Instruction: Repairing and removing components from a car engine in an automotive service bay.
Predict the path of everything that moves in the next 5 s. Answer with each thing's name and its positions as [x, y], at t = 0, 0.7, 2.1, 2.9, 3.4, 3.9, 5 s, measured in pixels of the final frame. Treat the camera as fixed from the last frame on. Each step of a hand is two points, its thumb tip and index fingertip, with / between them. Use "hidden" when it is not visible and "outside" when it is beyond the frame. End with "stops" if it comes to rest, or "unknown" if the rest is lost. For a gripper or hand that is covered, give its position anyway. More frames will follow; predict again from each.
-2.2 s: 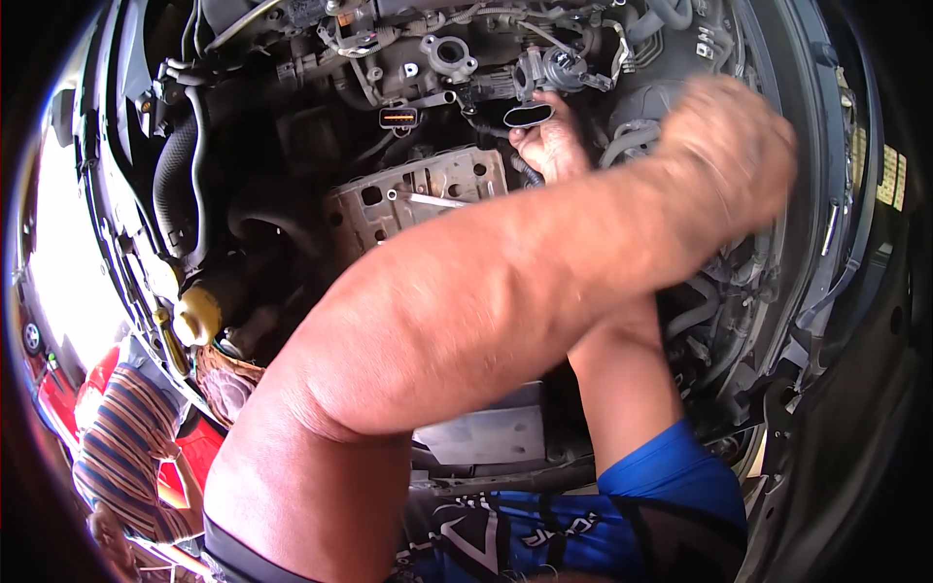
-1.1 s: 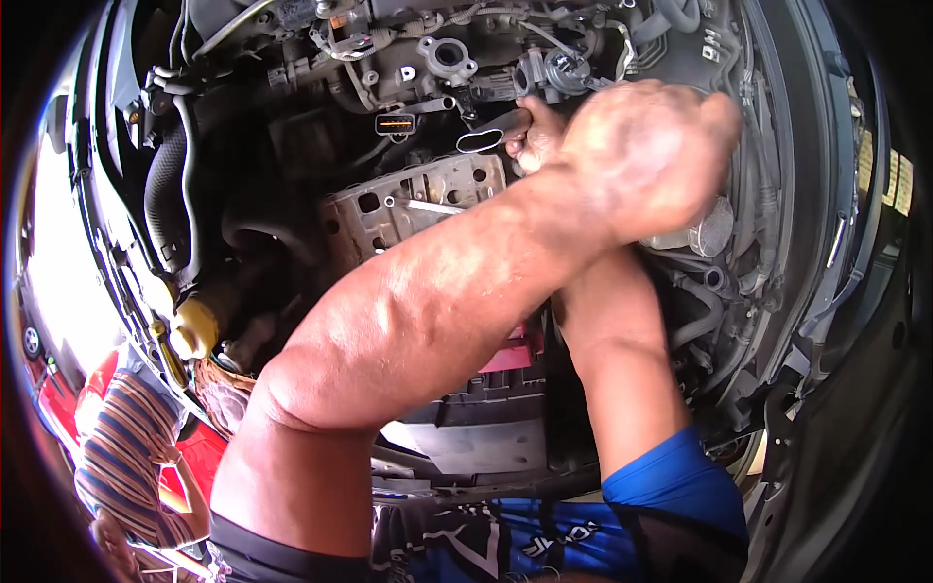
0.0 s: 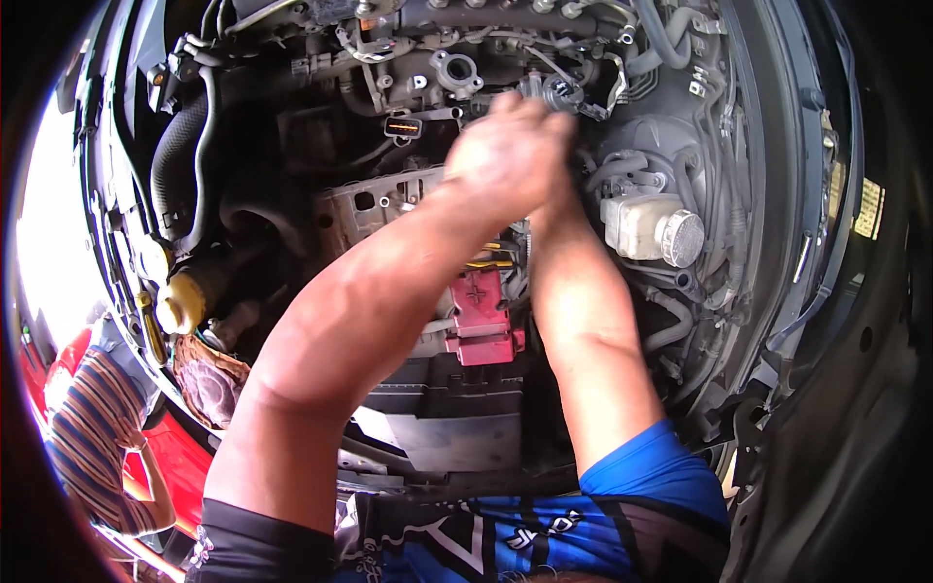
rusty metal pipe with flattened end: hidden hidden [517, 126] [495, 137] [482, 144] hidden [403, 215]
left hand: [559, 154]/[564, 128] [574, 152]/[566, 138] [511, 165]/[529, 143] [531, 159]/[536, 137] [464, 170]/[471, 137] [520, 163]/[530, 131] [345, 216]/[344, 216]
right hand: [524, 122]/[522, 130] [538, 134]/[535, 141] [530, 115]/[519, 122] [527, 120]/[519, 121] [521, 113]/[510, 121] [558, 123]/[548, 125] [550, 113]/[540, 115]

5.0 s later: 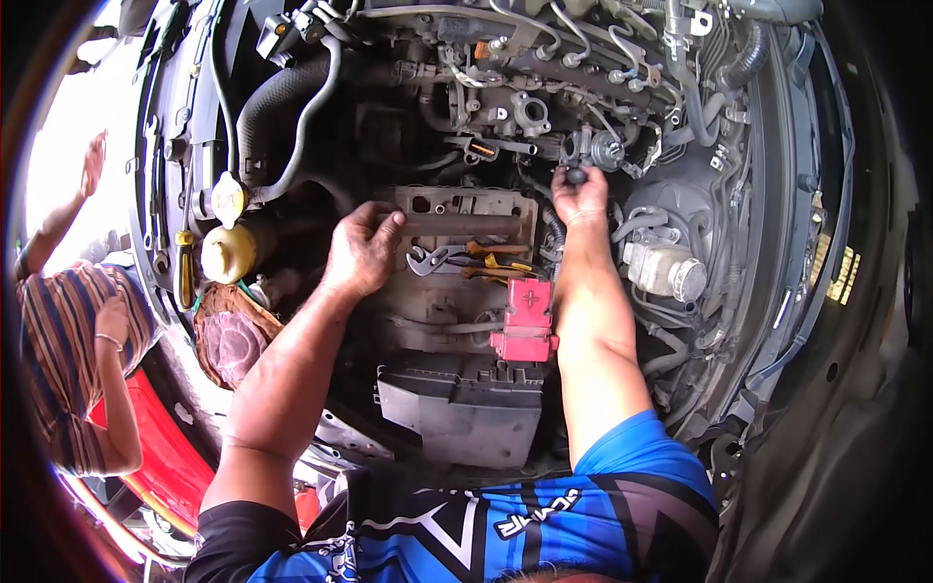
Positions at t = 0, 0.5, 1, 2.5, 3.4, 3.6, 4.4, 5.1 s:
ratchet wrench with dark grip: [576, 176] [555, 174] [531, 171] [564, 169] [570, 167] [576, 175] [590, 229] [336, 395]
left hand: [402, 214]/[397, 215] [410, 249]/[385, 205] [261, 288]/[212, 247] unknown
right hand: [578, 161]/[569, 161] [565, 157]/[561, 159] [542, 154]/[542, 157] [557, 154]/[555, 156] [576, 152]/[572, 159] [579, 160]/[572, 162] [604, 235]/[585, 207] [324, 382]/[304, 314]

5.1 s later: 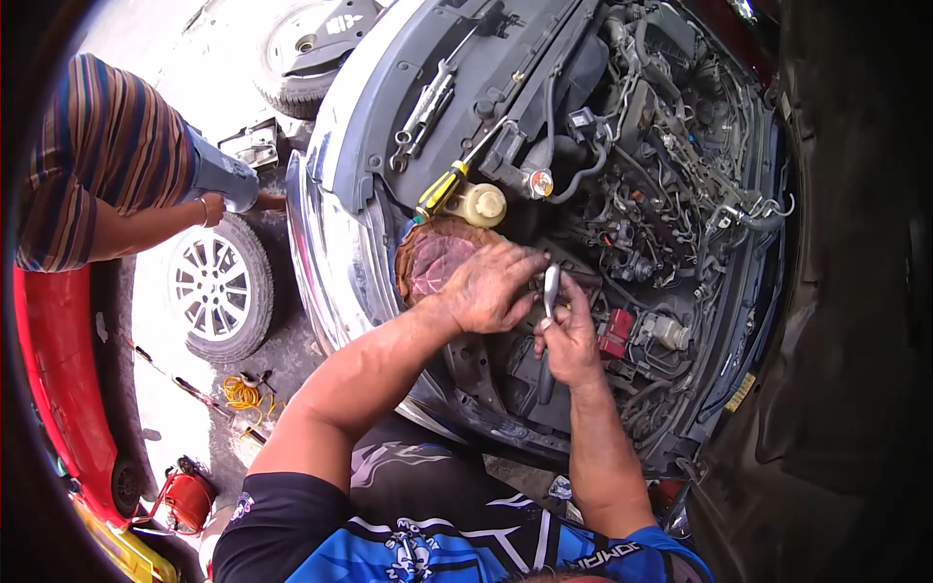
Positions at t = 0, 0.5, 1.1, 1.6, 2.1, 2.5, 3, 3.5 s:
ratchet wrench with dark grip: [548, 329] [571, 334] [549, 369] [555, 317] [569, 330] [565, 350] [575, 342] [565, 355]
long chrome socket: hidden hidden [526, 406] [517, 326] [553, 315] [562, 337] [555, 299] hidden
short chrome socket: [538, 262] hidden hidden [412, 161] stops
left hand: [528, 292]/[538, 248] [425, 174]/[421, 161] [433, 132]/[423, 134] [493, 339]/[482, 342] [422, 132]/[400, 128] [558, 350]/[579, 298] [557, 305]/[559, 291] [537, 311]/[554, 292]
right hand: [544, 319]/[561, 271] [571, 319]/[590, 274] [534, 356]/[539, 331] [563, 288]/[567, 277] [567, 307]/[566, 295] [574, 320]/[565, 312] [579, 332]/[589, 302] [567, 358]/[568, 317]

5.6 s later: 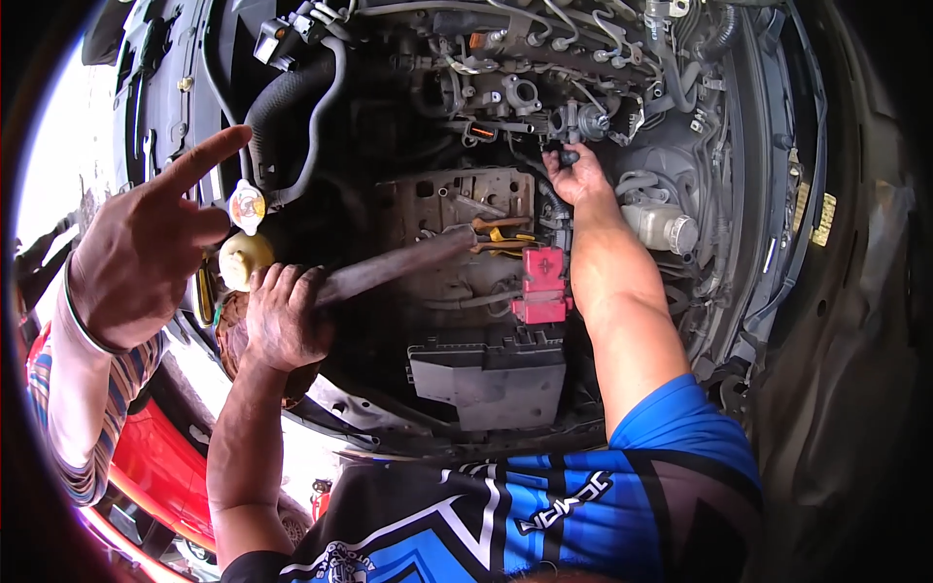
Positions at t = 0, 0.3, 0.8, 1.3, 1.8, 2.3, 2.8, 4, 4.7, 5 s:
rusty metal pipe with flattened end: [383, 267] [382, 260] [379, 254] [377, 254] [378, 252] [377, 253] [373, 252] [372, 250] [521, 149] hidden
ratchet wrench with dark grip: [567, 157] [567, 160] [522, 154] [581, 155] [556, 149] [562, 155] [539, 160] [570, 153] [564, 154] hidden
left hand: [317, 320]/[316, 266] [315, 317]/[315, 262] [317, 310]/[312, 259] [315, 311]/[310, 260] [313, 310]/[310, 257] [312, 312]/[309, 259] [313, 311]/[310, 258] [310, 307]/[308, 258] [519, 169]/[536, 151] [650, 146]/[653, 129]
right hand: [564, 141]/[553, 149] [566, 144]/[553, 149] [520, 139]/[520, 143] [583, 144]/[573, 142] [560, 139]/[549, 142] [567, 143]/[555, 148] [543, 145]/[540, 151] [574, 139]/[564, 140] [571, 140]/[564, 144] [568, 134]/[557, 129]

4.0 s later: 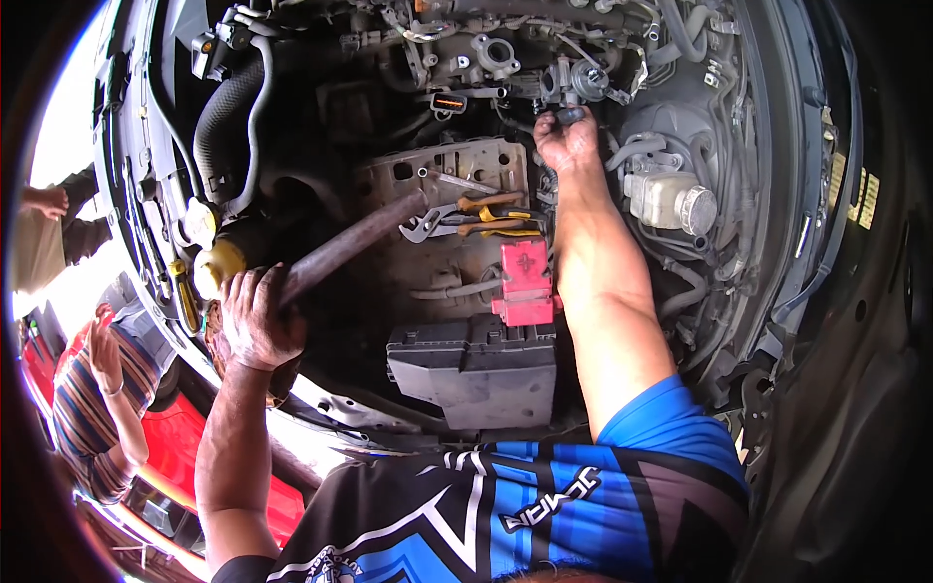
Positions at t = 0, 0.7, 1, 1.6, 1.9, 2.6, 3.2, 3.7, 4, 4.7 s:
rusty metal pipe with flattened end: [345, 245] [522, 116] hidden hidden hidden [526, 124] [613, 119] [496, 128] [504, 123] [525, 108]
left hand: [287, 309]/[277, 262] [474, 144]/[491, 119] [642, 100]/[645, 78] [687, 147]/[688, 139] [637, 151]/[626, 151] [486, 176]/[480, 168] [706, 161]/[681, 128] [463, 144]/[463, 140] [591, 143]/[578, 119] [506, 122]/[495, 110]
right hand: [574, 101]/[561, 102] [570, 102]/[562, 107] [566, 96]/[553, 92] [579, 99]/[555, 94] [624, 131]/[605, 129] [517, 109]/[513, 115] [533, 106]/[519, 104] [522, 98]/[517, 101] [576, 109]/[563, 101] [544, 98]/[533, 97]

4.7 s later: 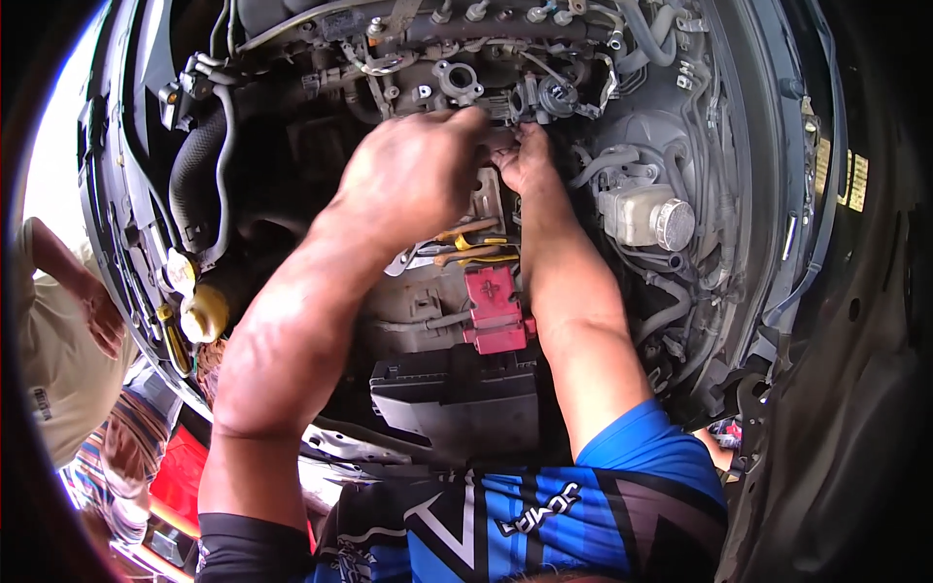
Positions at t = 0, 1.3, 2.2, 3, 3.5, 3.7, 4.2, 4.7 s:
rusty metal pipe with flattened end: [485, 138] [405, 223] [383, 249] stops
ratchet wrench with dark grip: hidden hidden hidden [398, 349] [392, 368] [407, 380] [394, 399] [355, 416]
long chrome socket: hidden hidden hidden [315, 319] [184, 333] [157, 335] [164, 361] [164, 361]
short chrome socket: hidden hidden hidden [160, 328] [160, 328] [174, 336] [222, 359] [292, 386]
left hand: [469, 153]/[457, 142] [344, 296]/[335, 257] [276, 327]/[255, 302] [291, 359]/[243, 321] [190, 356]/[181, 348] [169, 330]/[167, 325] [156, 326]/[156, 329] [297, 400]/[289, 389]
right hand: [519, 117]/[508, 117] [519, 111]/[512, 119] [554, 114]/[538, 113] [402, 357]/[376, 292] [383, 361]/[366, 291] [393, 373]/[375, 308] [388, 405]/[363, 352] [362, 425]/[318, 374]

